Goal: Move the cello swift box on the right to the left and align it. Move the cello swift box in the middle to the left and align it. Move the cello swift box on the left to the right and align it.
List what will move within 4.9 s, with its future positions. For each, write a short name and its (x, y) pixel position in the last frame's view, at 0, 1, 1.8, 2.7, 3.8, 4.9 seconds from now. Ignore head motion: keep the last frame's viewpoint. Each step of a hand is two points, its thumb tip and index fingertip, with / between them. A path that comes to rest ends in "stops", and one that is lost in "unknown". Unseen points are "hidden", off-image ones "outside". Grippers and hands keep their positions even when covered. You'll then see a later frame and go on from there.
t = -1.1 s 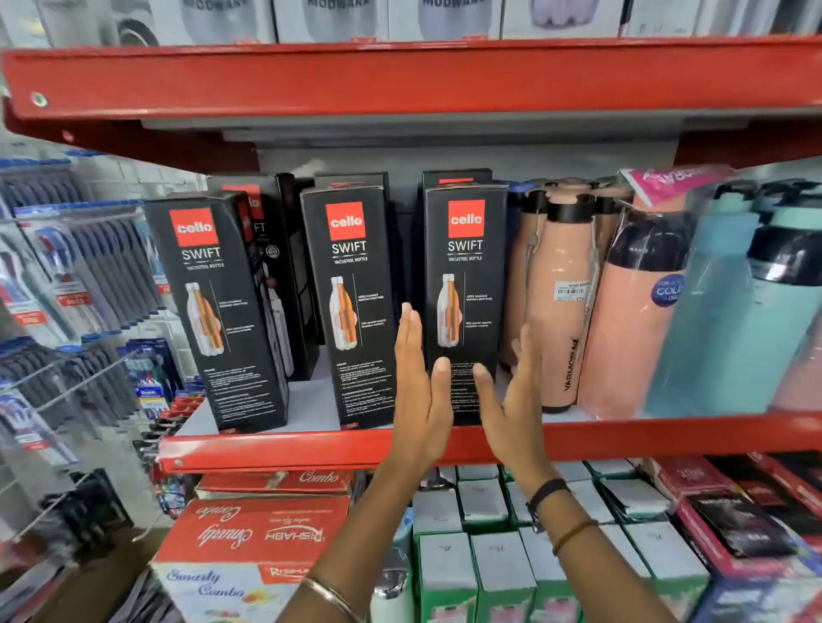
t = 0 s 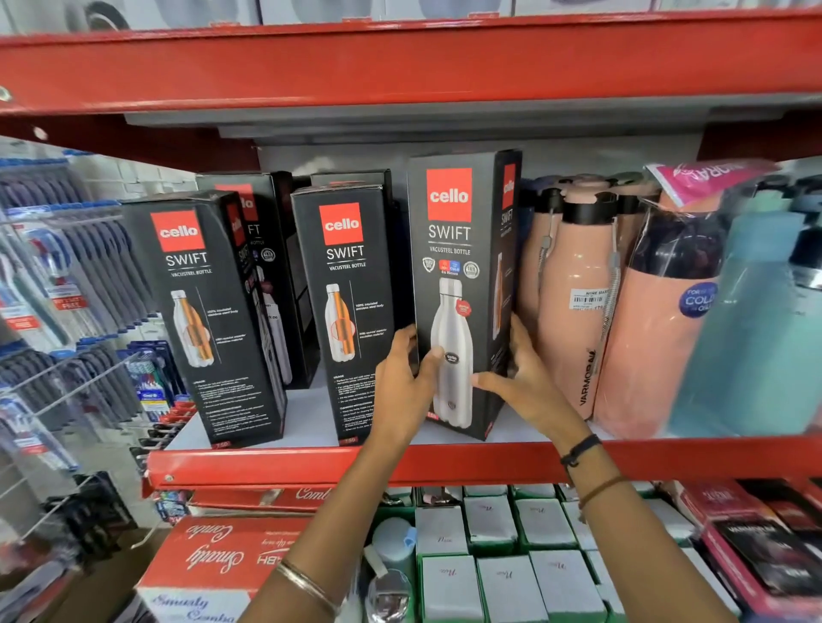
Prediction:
black Cello Swift bottle box: (352, 312) (352, 312) (351, 281) (353, 311) stops
black Cello Swift bottle box: (211, 320) (211, 320) (211, 320) (211, 320) (204, 290) (223, 316)
left hand: (434, 350)/(420, 328) (340, 389)/(327, 356) (311, 341)/(302, 311) (327, 378)/(313, 336) (107, 385)/(191, 341) (164, 383)/(181, 349)
right hand: (467, 381)/(493, 310) (435, 388)/(449, 360) (323, 372)/(388, 324) (365, 383)/(387, 334) (176, 388)/(262, 318) (249, 380)/(271, 349)

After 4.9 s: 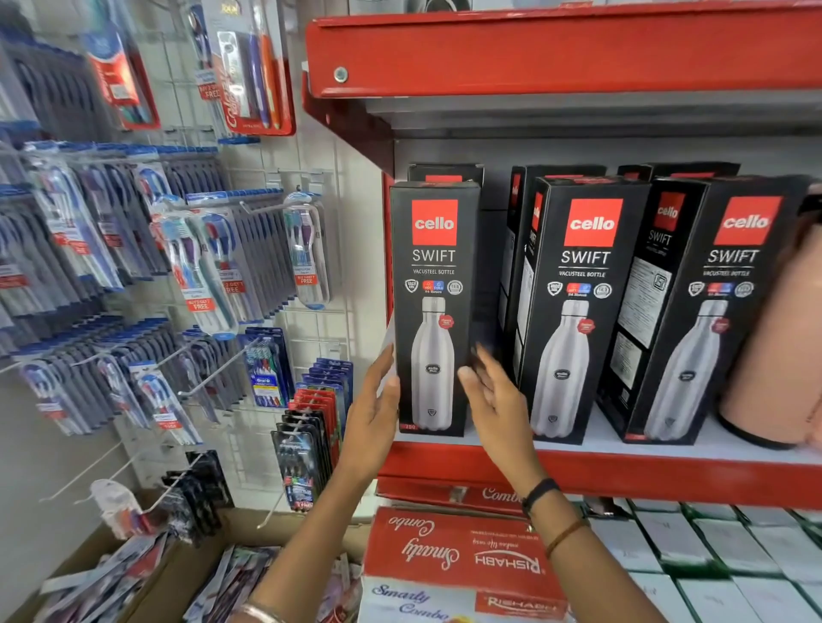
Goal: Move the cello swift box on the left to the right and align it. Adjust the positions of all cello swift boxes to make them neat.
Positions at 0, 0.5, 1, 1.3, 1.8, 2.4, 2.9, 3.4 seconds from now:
black Cello Swift bottle box: (704, 311) (704, 311) (704, 311) (704, 311) (704, 311) (704, 311) (705, 313) (747, 327)
black Cello Swift bottle box: (569, 311) (569, 311) (569, 311) (569, 311) (585, 319) stops
left hand: (399, 373)/(396, 340) (393, 385)/(405, 351) (426, 403)/(429, 373) (520, 374)/(518, 347) (531, 373)/(531, 339) (655, 416)/(642, 371) (677, 359)/(654, 333) (760, 400)/(688, 355)
right hand: (461, 375)/(470, 344) (497, 382)/(471, 380) (539, 392)/(514, 375) (624, 378)/(613, 350) (656, 384)/(599, 371) (778, 405)/(713, 377) (790, 362)/(725, 349) (821, 382)/(779, 369)

